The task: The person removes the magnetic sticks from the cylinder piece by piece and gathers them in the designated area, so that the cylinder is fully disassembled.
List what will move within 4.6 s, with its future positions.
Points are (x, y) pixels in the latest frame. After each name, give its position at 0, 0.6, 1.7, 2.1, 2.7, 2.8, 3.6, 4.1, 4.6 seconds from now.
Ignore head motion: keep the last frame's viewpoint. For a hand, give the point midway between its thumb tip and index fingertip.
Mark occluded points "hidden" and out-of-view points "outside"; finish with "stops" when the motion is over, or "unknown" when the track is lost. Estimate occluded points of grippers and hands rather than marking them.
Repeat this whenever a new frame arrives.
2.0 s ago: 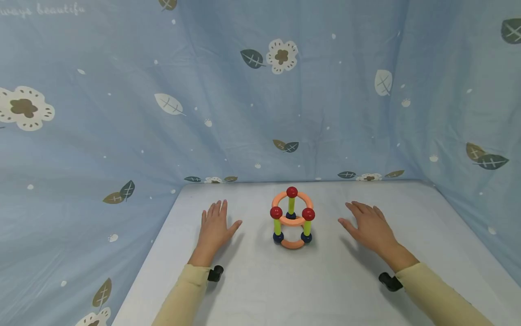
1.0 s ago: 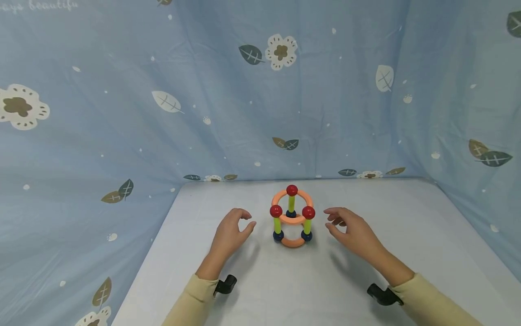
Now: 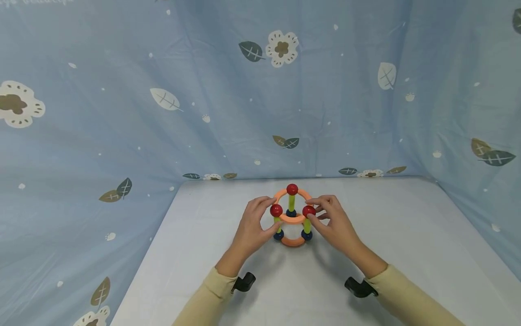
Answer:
curved orange magnetic stick: (292, 220) (292, 220) (292, 220) (290, 221) hidden hidden hidden (282, 223) (282, 223)
left hand: (278, 213) (293, 219) (295, 225) (294, 224) (292, 225) (292, 225) (293, 223) (283, 213) (266, 212)
right hand: (306, 211) (304, 214) (304, 213) (304, 213) (305, 213) (305, 213) (305, 213) (313, 214) (316, 226)

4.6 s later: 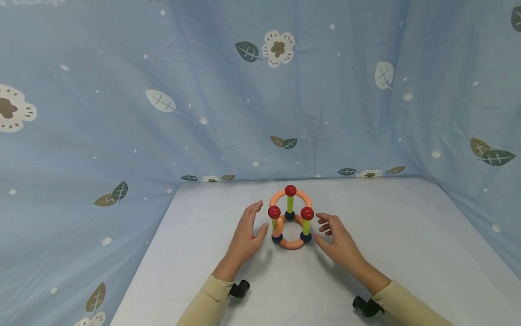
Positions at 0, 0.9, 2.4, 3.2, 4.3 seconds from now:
curved orange magnetic stick: (280, 225) (279, 225) (298, 233) stops
curved orange magnetic stick: (276, 197) (276, 196) (273, 212) stops
red magnetic ball: (274, 212) (274, 212) (288, 222) stops
left hand: (264, 214) (271, 237) (286, 247) (288, 247) (282, 244)
right hand: (314, 228) (311, 240) (309, 224) (307, 221) (310, 225)

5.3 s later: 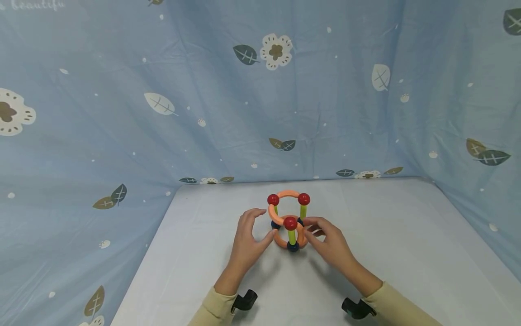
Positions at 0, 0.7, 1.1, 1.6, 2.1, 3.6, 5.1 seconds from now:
curved orange magnetic stick: (300, 233) (300, 233) (301, 232) (301, 233) (302, 233) (347, 232) (363, 231)
left hand: (270, 223) (289, 224) (293, 226) stops
right hand: (302, 229) (296, 229) (297, 229) (296, 229) (296, 229) (344, 231) (359, 232)

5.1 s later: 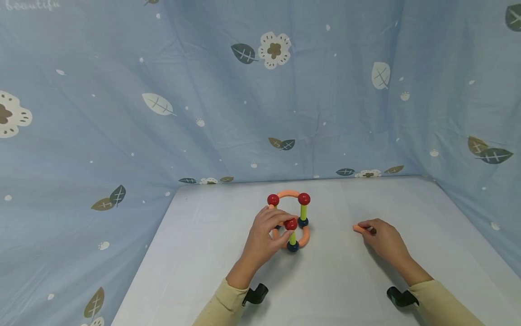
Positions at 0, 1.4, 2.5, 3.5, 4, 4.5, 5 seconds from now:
curved orange magnetic stick: hidden (274, 216) (273, 216) (283, 221) stops
red magnetic ball: (291, 224) (291, 224) (290, 223) (301, 219) (305, 217) stops
left hand: (293, 226) (269, 219) (276, 232) (275, 237) (274, 238) (270, 230) (272, 217)
right hand: (360, 232) (338, 236) (303, 243) (307, 238) (309, 236) (310, 234) (311, 223)

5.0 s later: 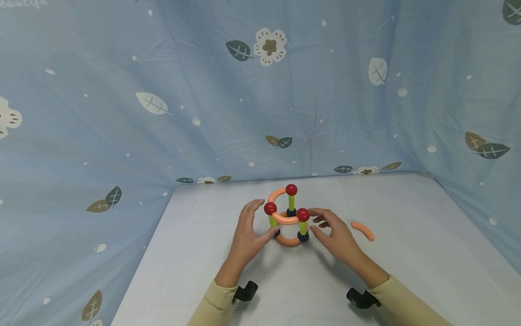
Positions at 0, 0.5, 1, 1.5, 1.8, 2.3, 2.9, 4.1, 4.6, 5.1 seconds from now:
curved orange magnetic stick: (285, 220) (285, 220) (286, 221) (286, 221) (286, 223) hidden hidden (273, 223) stops
left hand: (270, 216) (285, 220) (290, 225) (290, 225) (291, 227) (289, 225) (289, 224) (296, 228) (300, 231) (301, 231)
right hand: (309, 221) (303, 217) stops

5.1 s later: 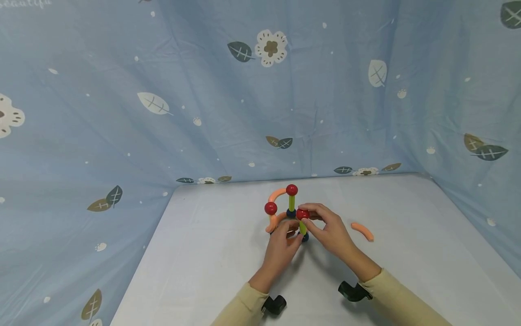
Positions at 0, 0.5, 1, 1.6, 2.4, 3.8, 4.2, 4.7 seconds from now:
red magnetic ball: (303, 215) (302, 214) (302, 215) (310, 208) (324, 199) stops
right hand: (300, 216) (299, 216) (300, 217) (308, 210) (324, 200) (325, 198) (326, 198) (330, 202)

